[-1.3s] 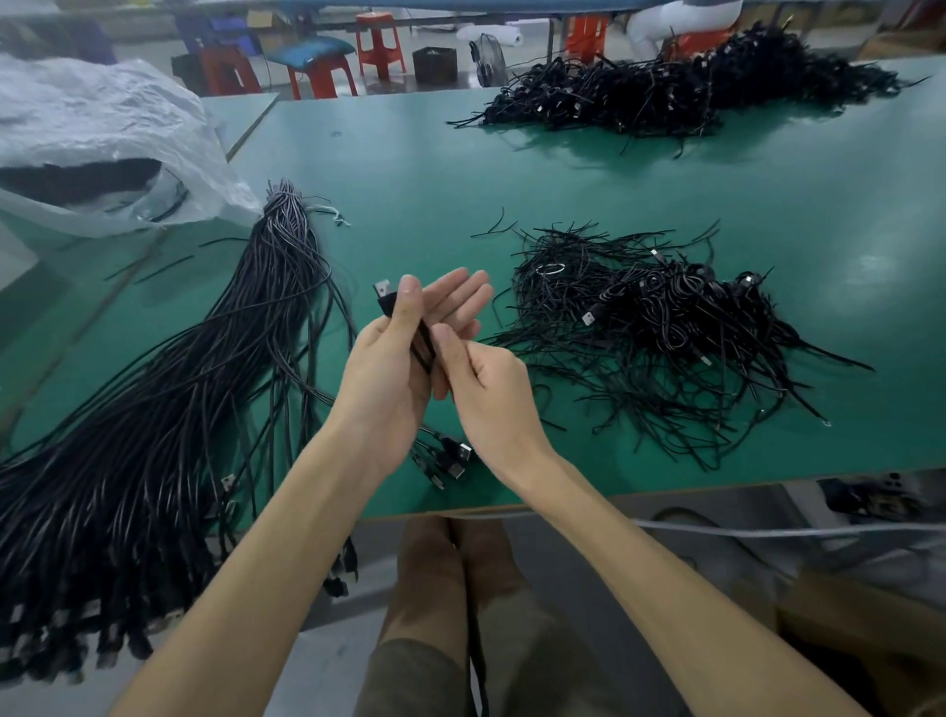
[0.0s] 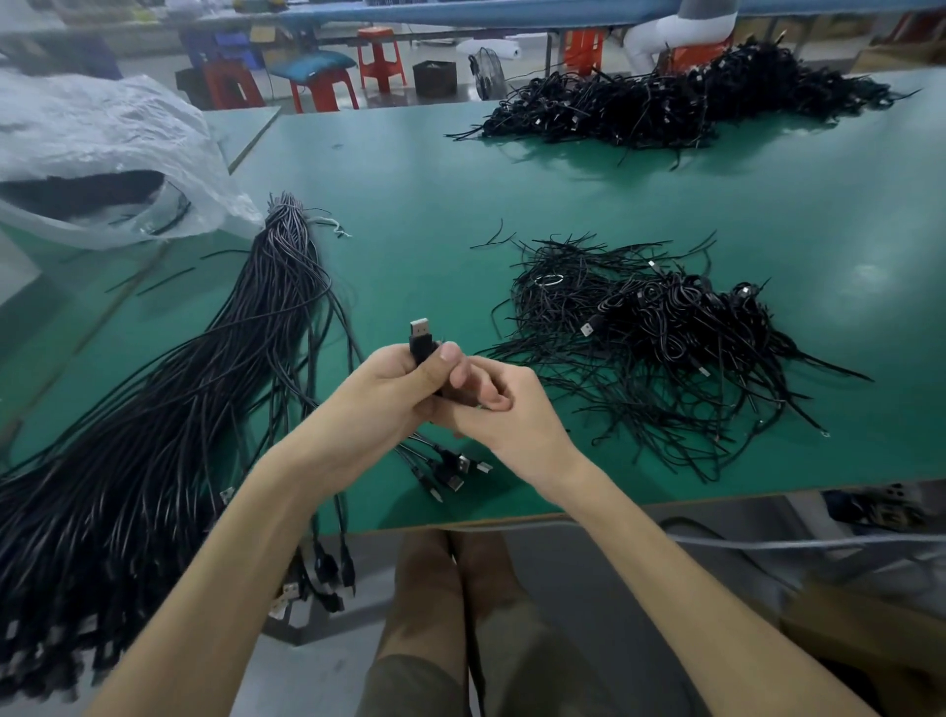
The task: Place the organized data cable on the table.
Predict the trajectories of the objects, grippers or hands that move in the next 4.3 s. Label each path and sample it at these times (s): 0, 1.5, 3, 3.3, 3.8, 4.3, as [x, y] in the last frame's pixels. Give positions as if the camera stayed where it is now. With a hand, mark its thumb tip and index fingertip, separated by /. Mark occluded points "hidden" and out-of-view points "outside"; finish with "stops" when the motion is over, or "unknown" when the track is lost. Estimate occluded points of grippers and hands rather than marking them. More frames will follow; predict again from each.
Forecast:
black USB cable: [435, 365] [467, 350] [458, 377] [461, 356] [454, 345] [416, 326]
left hand: [460, 346]/[463, 386] [470, 358]/[490, 368] [455, 374]/[444, 404] [450, 347]/[434, 383] [441, 344]/[435, 372] [408, 332]/[419, 364]
right hand: [425, 410]/[438, 405] [455, 373]/[465, 353] [494, 386]/[467, 380] [494, 382]/[465, 340] [484, 363]/[459, 310] [500, 327]/[508, 324]

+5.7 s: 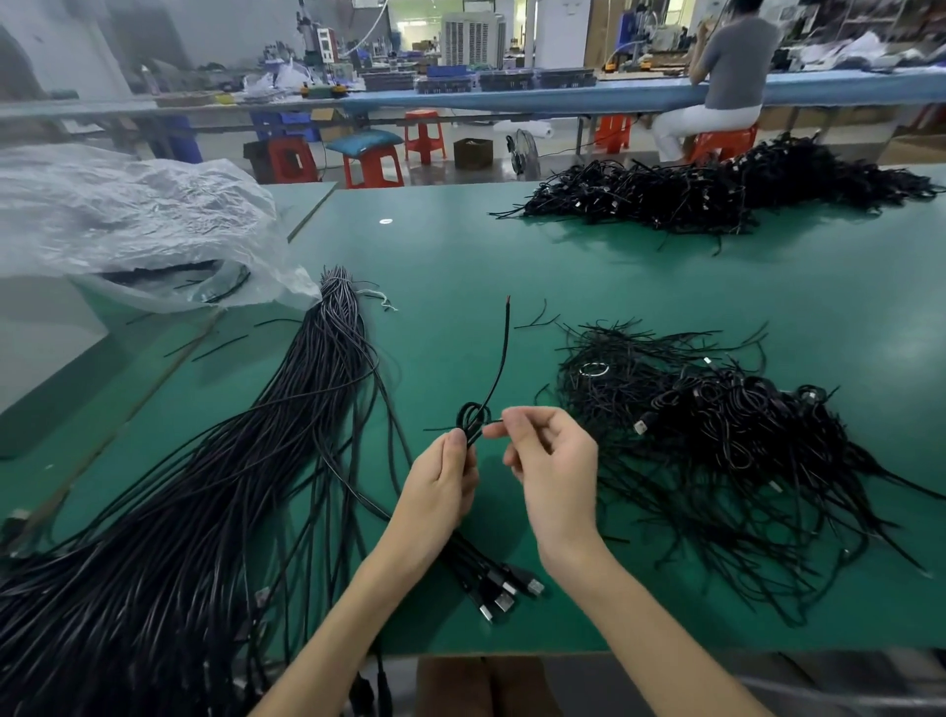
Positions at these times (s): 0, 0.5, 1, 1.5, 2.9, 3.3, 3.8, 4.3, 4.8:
black USB cable: [469, 426] [466, 425] [465, 434] [465, 443] [457, 441] [459, 441] [475, 435] [465, 419] [485, 433]
black twist tie: [480, 426] [466, 438] [452, 441] hidden hidden hidden hidden hidden hidden
left hand: [459, 427]/[468, 467] [452, 419]/[462, 469] [449, 419]/[456, 479] [453, 423]/[473, 472] [435, 429]/[437, 486] [438, 429]/[437, 481] [422, 415]/[468, 450] [474, 425]/[498, 408] [500, 414]/[495, 452]
right hand: [513, 410]/[508, 419] [494, 433]/[492, 446] [459, 450]/[469, 434] [441, 460]/[448, 441] [453, 458]/[445, 479] [452, 459]/[460, 495] [483, 438]/[473, 473] [476, 434]/[477, 466] [504, 429]/[521, 452]

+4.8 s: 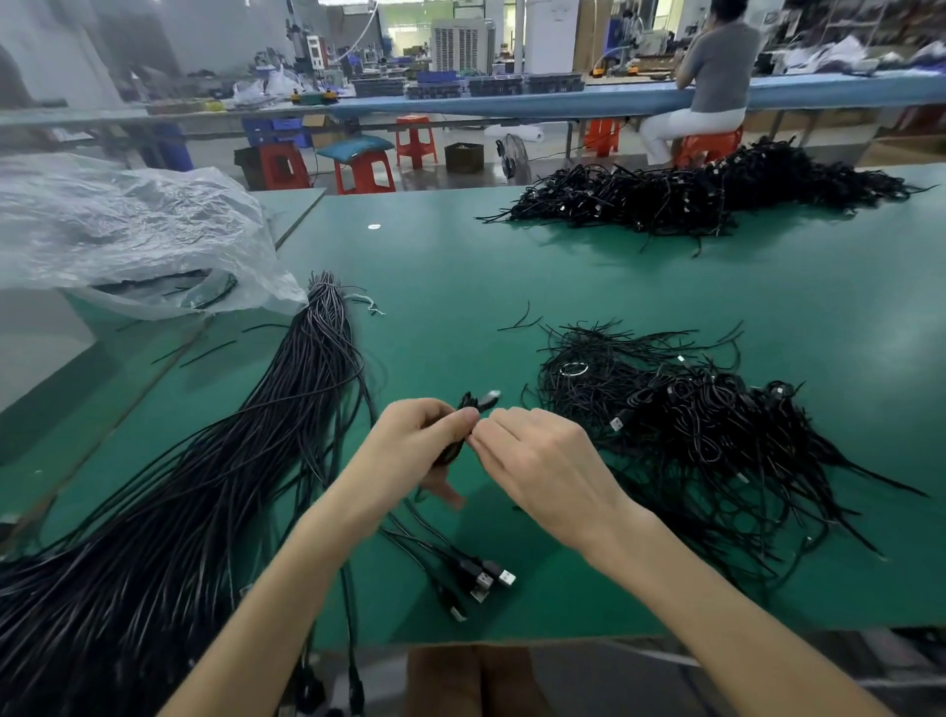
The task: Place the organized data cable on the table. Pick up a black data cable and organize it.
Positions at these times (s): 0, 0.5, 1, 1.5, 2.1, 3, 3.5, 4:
black USB cable: [460, 429] [467, 446] [447, 470] [456, 490] [626, 398] hidden hidden hidden
black USB cable: hidden hidden hidden hidden hidden [503, 475] [570, 443] [464, 491]
left hand: [475, 410]/[469, 446] [480, 442]/[495, 433] [470, 429]/[448, 482] [485, 454]/[471, 490] [467, 519]/[469, 511] [503, 480]/[507, 482] [562, 471]/[561, 473] [410, 373]/[465, 370]
right hand: [478, 424]/[495, 446] [492, 447]/[504, 462] [473, 460]/[493, 481] [480, 497]/[499, 471] [663, 399]/[659, 405] [611, 457]/[598, 399] [472, 481]/[455, 491] [495, 528]/[501, 598]

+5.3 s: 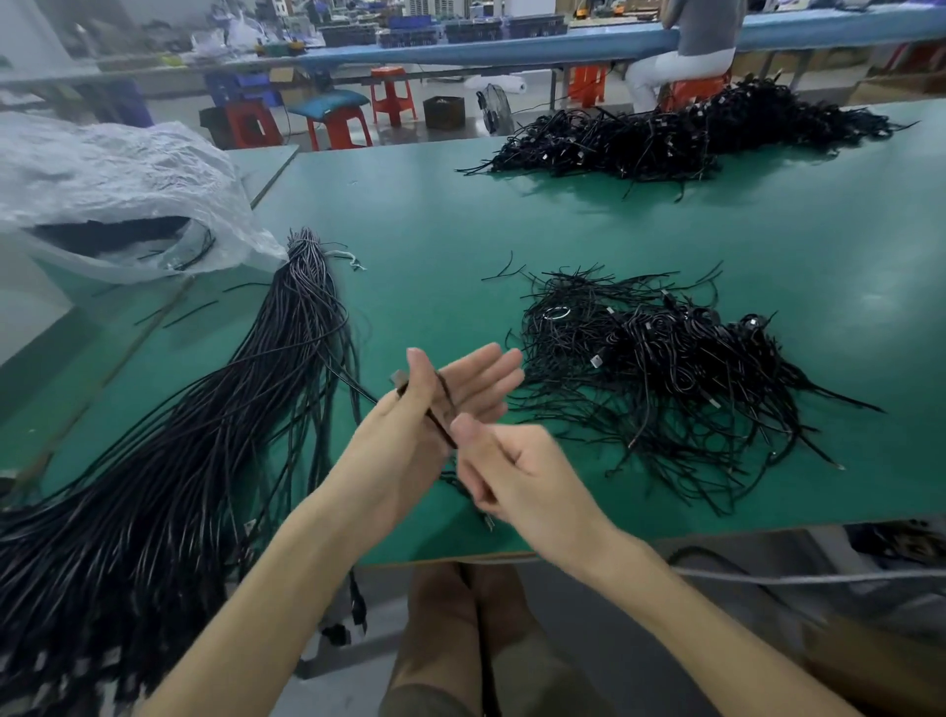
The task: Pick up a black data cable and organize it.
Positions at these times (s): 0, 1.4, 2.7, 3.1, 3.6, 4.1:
black USB cable: [439, 418] [427, 420] [415, 420] [416, 419] [412, 418] [429, 408]
left hand: [421, 354]/[497, 360] [378, 311]/[430, 334] [389, 347]/[401, 375] [382, 346]/[363, 385] [410, 350]/[410, 404] [441, 423]/[482, 415]
right hand: [459, 422]/[483, 497] [460, 407]/[500, 482] [425, 427]/[444, 468] [404, 449]/[423, 425] [400, 454]/[418, 403] [418, 446]/[420, 417]

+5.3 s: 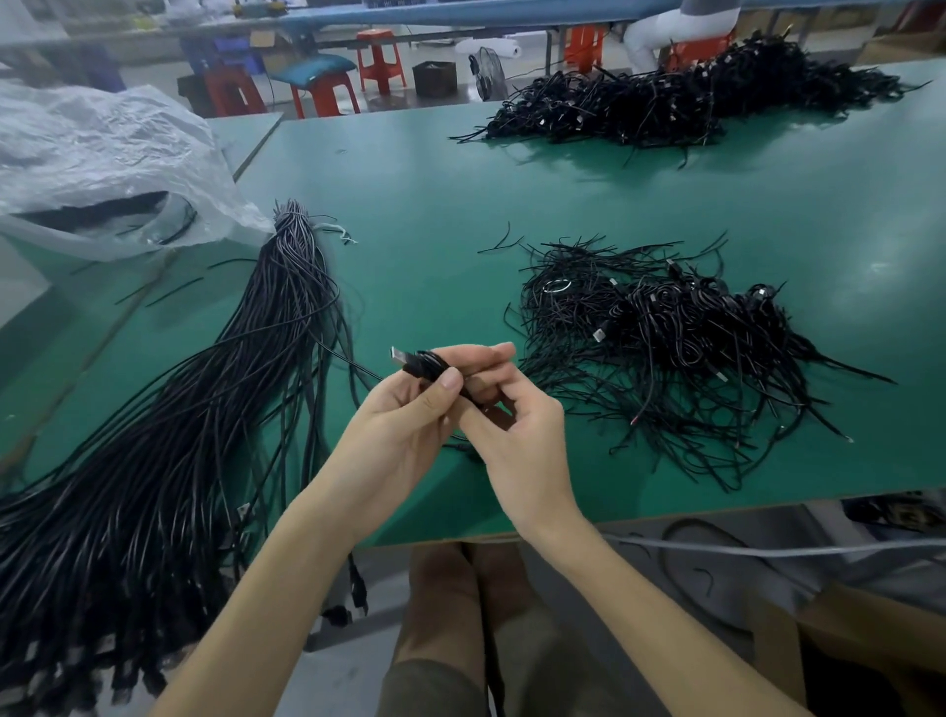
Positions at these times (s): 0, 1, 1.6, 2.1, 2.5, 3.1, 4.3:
black USB cable: [443, 374] [445, 310] [442, 314] [443, 312] [445, 312] [453, 314] [452, 328]
left hand: [458, 372]/[495, 351] [446, 308]/[474, 294] [446, 309]/[476, 296] [455, 306]/[477, 293] [455, 313]/[479, 304] [446, 319]/[460, 316] [442, 319]/[443, 323]
right hand: [447, 394]/[458, 403] [443, 321]/[450, 334] [444, 332]/[453, 323] [442, 326]/[451, 319] [445, 327]/[447, 305] [453, 332]/[457, 296] [450, 337]/[447, 319]

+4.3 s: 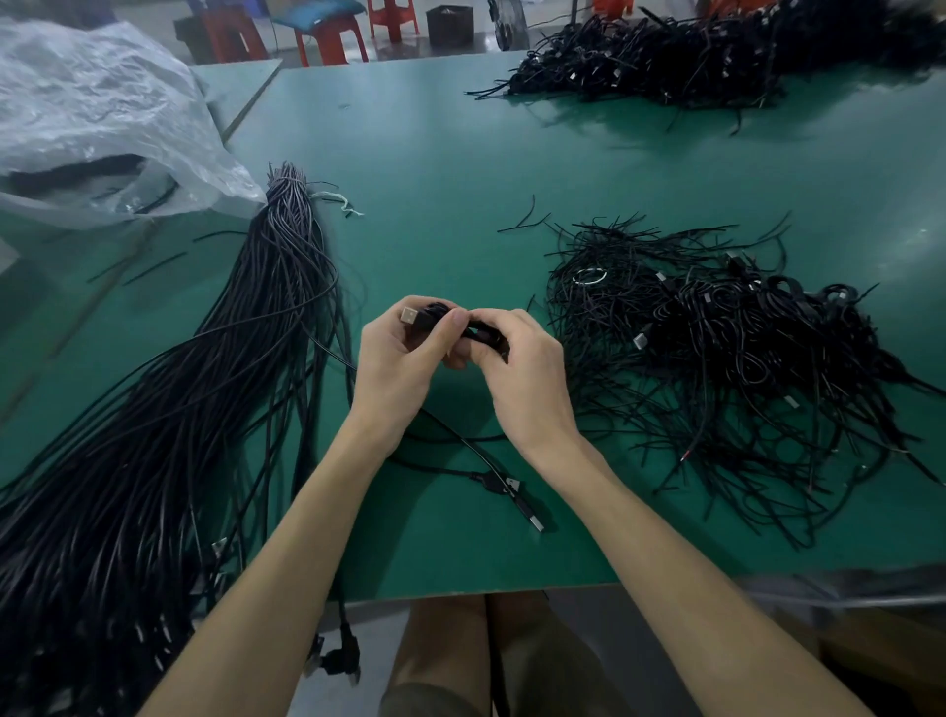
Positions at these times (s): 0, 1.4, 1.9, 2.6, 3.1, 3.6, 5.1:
black USB cable: [469, 328] [450, 324] [430, 322] [438, 330] [440, 329] [442, 332] [419, 316]
left hand: [457, 317]/[457, 321] [459, 320]/[454, 337] [433, 304]/[427, 331] [431, 299]/[425, 327] [432, 301]/[428, 327] [436, 303]/[428, 334] [438, 306]/[434, 327]
right hand: [466, 339]/[462, 317] [463, 335]/[452, 367] [453, 335]/[468, 329] [589, 341]/[584, 339] [578, 289]/[577, 292] [574, 253]/[574, 257] [439, 325]/[448, 326]

